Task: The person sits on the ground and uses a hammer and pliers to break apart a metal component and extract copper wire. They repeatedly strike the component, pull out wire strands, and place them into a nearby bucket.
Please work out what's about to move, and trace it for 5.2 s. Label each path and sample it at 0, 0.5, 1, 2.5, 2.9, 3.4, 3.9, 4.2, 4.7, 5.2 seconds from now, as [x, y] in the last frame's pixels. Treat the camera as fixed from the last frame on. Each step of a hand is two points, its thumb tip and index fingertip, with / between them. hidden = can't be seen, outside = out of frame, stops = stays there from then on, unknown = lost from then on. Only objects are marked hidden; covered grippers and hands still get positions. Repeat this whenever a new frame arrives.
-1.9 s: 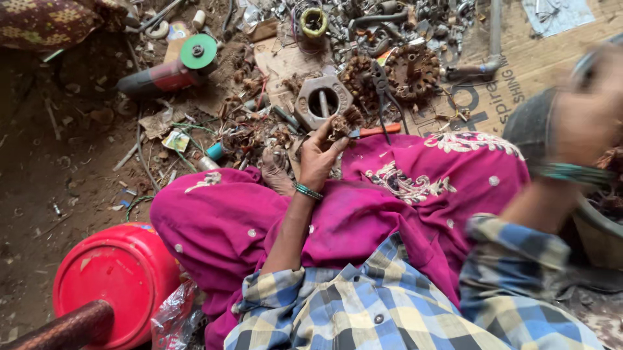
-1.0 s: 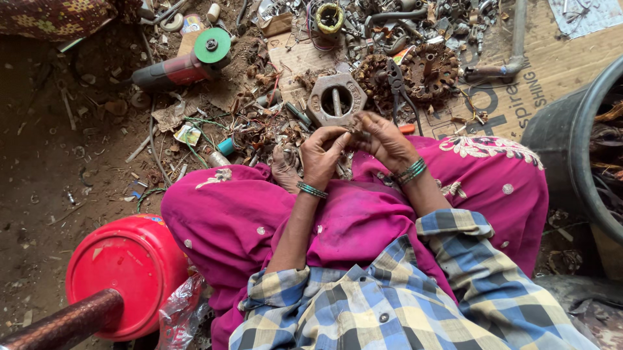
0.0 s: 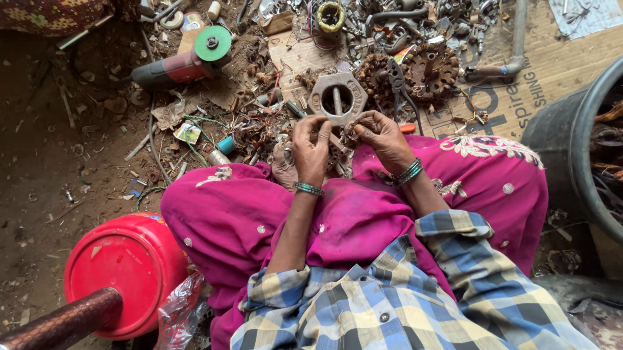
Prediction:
tangled clump of copper wire: [349, 132] [338, 125] [384, 110] [349, 124] [355, 129] [351, 133] [378, 122] [365, 118] [350, 133] [353, 133]
left hand: [331, 125]/[325, 120] [315, 125]/[320, 125] [253, 123]/[255, 124] [336, 128]/[335, 126] [348, 133]/[347, 128] [335, 133]/[340, 130] [331, 128]/[328, 127] [338, 131]/[331, 122] [348, 138]/[347, 132] [349, 137]/[345, 132]
right hand: [358, 129]/[355, 121] [364, 123]/[364, 115] [396, 101]/[392, 102] [365, 125]/[357, 115] [369, 118]/[362, 119] [370, 115]/[365, 116] [389, 104]/[385, 104] [383, 110]/[375, 110] [370, 121]/[362, 122] [364, 121]/[359, 120]

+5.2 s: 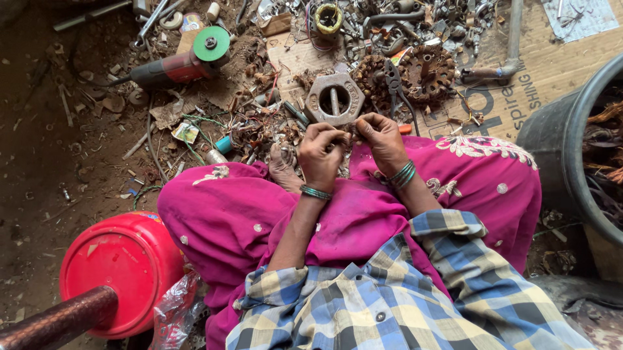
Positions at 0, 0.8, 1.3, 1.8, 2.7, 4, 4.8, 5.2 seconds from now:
tangled clump of copper wire: [350, 134] [358, 128] [433, 97] hidden hidden hidden hidden hidden
dark twisted bundle of copper wire strands: hidden hidden hidden hidden [377, 112] [344, 130] [347, 138] [349, 148]
left hand: [346, 137]/[343, 133] [346, 134]/[341, 126] [319, 124]/[317, 122] [307, 121]/[325, 112] [322, 136]/[315, 114] [335, 131]/[333, 125] [340, 137]/[335, 120] [346, 151]/[346, 142]
right hand: [361, 122]/[357, 121] [384, 110]/[374, 113] [476, 101]/[474, 94] [551, 85]/[554, 72] [388, 107]/[383, 103] [353, 138]/[342, 128] [355, 149]/[345, 138] [352, 155]/[348, 148]

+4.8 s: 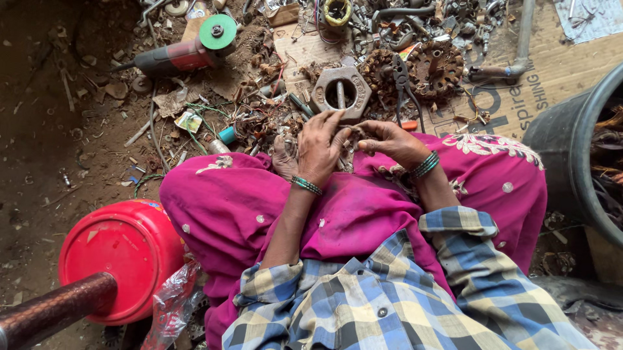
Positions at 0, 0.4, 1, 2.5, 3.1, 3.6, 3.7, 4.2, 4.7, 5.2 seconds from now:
dark twisted bundle of copper wire strands: [354, 132] [356, 142] [347, 126] [375, 97] [357, 126] [355, 136] [353, 141] [352, 142] [354, 141] [353, 136]
left hand: [347, 130]/[342, 113] [353, 146]/[353, 136] [338, 123]/[341, 114] [298, 118]/[294, 112] [340, 131]/[346, 131] [341, 134]/[347, 137] [341, 133]/[346, 140] [341, 135]/[345, 140] [343, 142]/[346, 143] [329, 122]/[335, 125]
right hand: [361, 143]/[352, 132] [359, 149]/[354, 142] [357, 135]/[354, 129] [394, 105]/[393, 99] [374, 131]/[370, 124] [368, 143]/[363, 134] [369, 144]/[363, 136] [368, 147]/[363, 137] [370, 145]/[364, 137] [369, 143]/[364, 132]

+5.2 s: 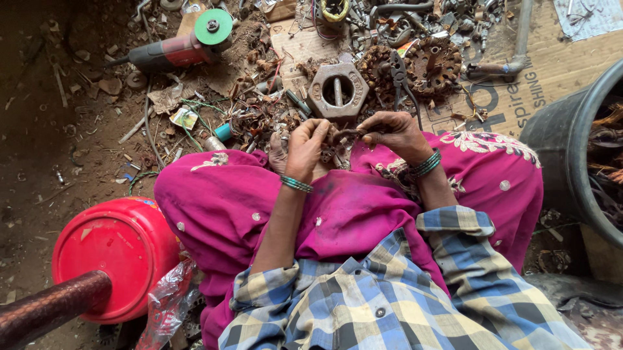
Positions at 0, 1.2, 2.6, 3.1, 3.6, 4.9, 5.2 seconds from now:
square metal motor stator core: [331, 147] [331, 147] [331, 147] [331, 147] [340, 99] [322, 49] [325, 39]
dark twisted bundle of copper wire strands: [350, 132] [366, 113] hidden hidden hidden hidden hidden
left hand: [327, 119]/[333, 122] [235, 111]/[215, 95] [317, 134]/[312, 126] [327, 147]/[300, 117] [343, 146]/[316, 101] [297, 102]/[319, 98] [314, 106]/[320, 94]
right hand: [367, 140]/[362, 129] [389, 117]/[386, 107] unknown

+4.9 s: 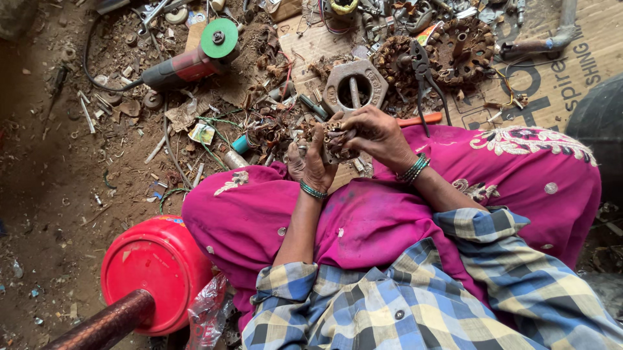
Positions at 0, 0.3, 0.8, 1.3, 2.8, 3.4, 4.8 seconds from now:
square metal motor stator core: [337, 142] [342, 138] [344, 143] [360, 150] [353, 152] [349, 156] [353, 163]
left hand: [316, 126]/[339, 115] [334, 132]/[339, 113] [347, 143]/[344, 108] [355, 138]/[361, 117] [329, 131]/[349, 118] [327, 130]/[347, 122] [335, 132]/[349, 134]
right hand: [348, 144]/[345, 126] [361, 118]/[359, 115] [381, 97]/[374, 106] [397, 98]/[396, 123] [389, 94]/[388, 88] [356, 167]/[356, 153] [356, 145]/[356, 140]

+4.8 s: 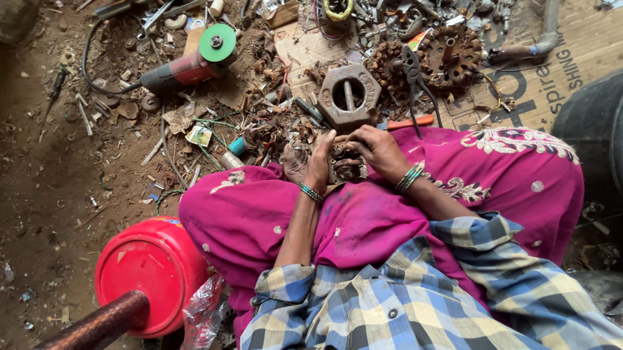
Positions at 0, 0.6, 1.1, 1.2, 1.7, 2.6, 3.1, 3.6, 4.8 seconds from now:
square metal motor stator core: [346, 160] [343, 139] [343, 142] [338, 138] [334, 140] [315, 141] [329, 138] [331, 134] [334, 148]
left hand: [327, 131]/[342, 133] [336, 136]/[337, 124] [329, 133]/[342, 135] [328, 129]/[338, 128] [317, 126]/[328, 127] [288, 129]/[292, 130] [308, 126]/[315, 123] [321, 129]/[325, 126] [311, 121]/[322, 137]
right hand: [348, 143]/[348, 138] [357, 126]/[364, 136] [358, 125]/[362, 138] [351, 133]/[356, 135] [346, 146]/[346, 148] [517, 54]/[501, 58] [361, 121]/[357, 117] [343, 133]/[345, 127] [339, 164]/[347, 164]

